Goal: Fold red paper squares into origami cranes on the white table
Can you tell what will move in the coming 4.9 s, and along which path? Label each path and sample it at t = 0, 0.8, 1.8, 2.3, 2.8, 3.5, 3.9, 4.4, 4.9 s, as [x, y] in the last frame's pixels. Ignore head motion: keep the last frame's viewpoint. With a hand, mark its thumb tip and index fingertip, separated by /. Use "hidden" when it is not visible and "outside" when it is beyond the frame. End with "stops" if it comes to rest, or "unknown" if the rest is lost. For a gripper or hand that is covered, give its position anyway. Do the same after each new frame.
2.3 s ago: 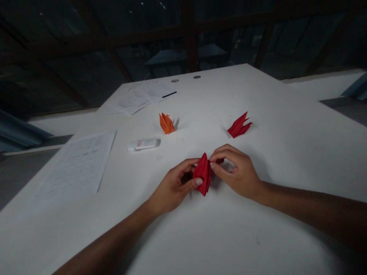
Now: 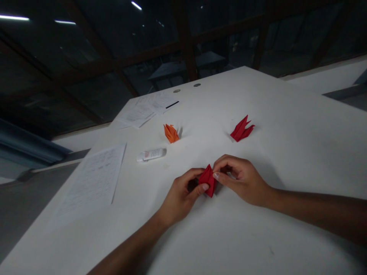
right hand: [215, 175]/[214, 175] [216, 177]/[215, 172] [215, 171]/[211, 170] [216, 176]/[212, 172] [217, 173]/[212, 172] [218, 189]/[214, 184] [215, 190]/[214, 183] [219, 179]/[217, 178] [219, 180]/[217, 169]

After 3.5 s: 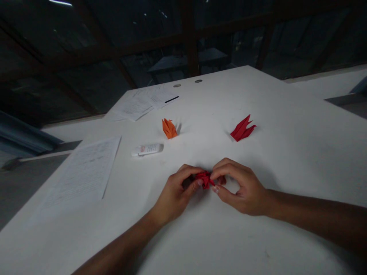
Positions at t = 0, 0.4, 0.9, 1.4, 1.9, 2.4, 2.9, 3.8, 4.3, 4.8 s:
red origami crane: [205, 180] [206, 178] [207, 178] [205, 176] [205, 178] [206, 183] [208, 185] [193, 161] [195, 162] [195, 164]
left hand: [202, 180]/[205, 176] [203, 181]/[206, 175] [204, 181]/[206, 174] [202, 179]/[205, 174] [201, 179]/[206, 172] [199, 179]/[201, 164] [204, 188]/[201, 185] [177, 161]/[170, 155] [180, 162]/[178, 155] [180, 161]/[179, 151]
right hand: [215, 189]/[212, 183] [212, 189]/[212, 182] [216, 178]/[215, 177] [217, 179]/[215, 168] [217, 173]/[215, 161] [216, 175]/[211, 169] [214, 185]/[209, 174] [219, 157]/[219, 153] [220, 156]/[219, 152] [218, 158]/[218, 158]

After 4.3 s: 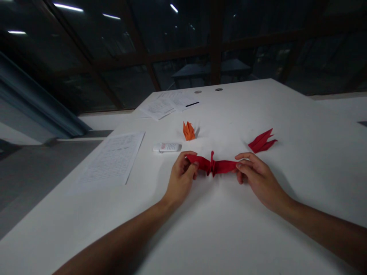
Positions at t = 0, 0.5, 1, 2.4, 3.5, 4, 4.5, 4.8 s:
red origami crane: [212, 165] [211, 167] [213, 164] [211, 164] [210, 168] [204, 162] [198, 152] [195, 143]
left hand: [198, 162]/[196, 156] [198, 162]/[198, 153] [197, 162]/[194, 151] [195, 156]/[194, 153] [205, 162]/[204, 165] [199, 161]/[198, 161] [196, 157]/[194, 158] [197, 158]/[193, 160]
right hand: [237, 163]/[236, 160] [235, 165]/[235, 165] [239, 163]/[241, 163] [232, 167]/[229, 167] [225, 180]/[221, 187] [225, 183]/[215, 173] [230, 172]/[224, 168] [230, 171]/[227, 166]

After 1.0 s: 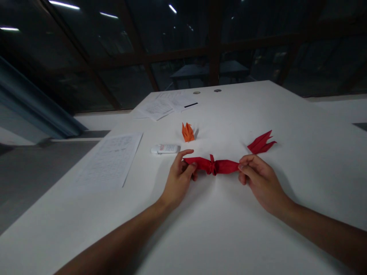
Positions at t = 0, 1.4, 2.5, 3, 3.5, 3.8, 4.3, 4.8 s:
red origami crane: [212, 166] [211, 167] [210, 170] [204, 164] [198, 154] [194, 144] stops
left hand: [196, 164]/[193, 152] [194, 158]/[193, 154] [204, 164]/[203, 167] [198, 162]/[197, 163] [195, 159]/[193, 160] [196, 160]/[192, 162] [205, 170]/[202, 171] [208, 177]/[209, 179]
right hand: [238, 164]/[241, 165] [232, 168]/[228, 169] [225, 182]/[220, 189] [225, 185]/[214, 176] [230, 174]/[223, 170] [230, 173]/[227, 168] [230, 175]/[227, 169] [263, 135]/[266, 129]

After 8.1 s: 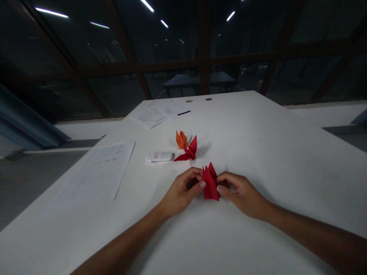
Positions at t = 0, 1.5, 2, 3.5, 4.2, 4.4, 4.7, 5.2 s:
left hand: [207, 183]/[206, 178] [207, 178]/[204, 183] [212, 185]/[208, 182] [212, 187]/[207, 188] [212, 190]/[202, 167] [212, 190]/[202, 169] [210, 185]/[206, 175] [196, 169]/[192, 160]
right hand: [217, 188]/[214, 188] [217, 184]/[215, 168] [219, 179]/[219, 175] [217, 189]/[216, 184] [216, 189]/[217, 183] [215, 190]/[216, 188] [217, 188]/[218, 188] [220, 186]/[218, 180]

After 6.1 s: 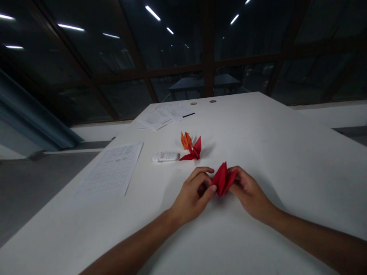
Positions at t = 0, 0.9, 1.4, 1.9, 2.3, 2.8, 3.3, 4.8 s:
red origami crane: [223, 180] [215, 187] [219, 193] [218, 194] [217, 190] [216, 192] [215, 192] [212, 194]
left hand: [215, 188]/[213, 191] [213, 182]/[208, 183] [218, 187]/[212, 188] [215, 185]/[211, 166] [215, 181]/[210, 162] [219, 193]/[221, 178] [214, 185]/[213, 180] [209, 190]/[214, 180]
right hand: [225, 183]/[225, 178] [220, 194]/[218, 193] [218, 197]/[221, 191] [221, 186]/[222, 179] [220, 187]/[217, 179] [223, 189]/[225, 186] [224, 187]/[220, 185] [221, 189]/[219, 183]

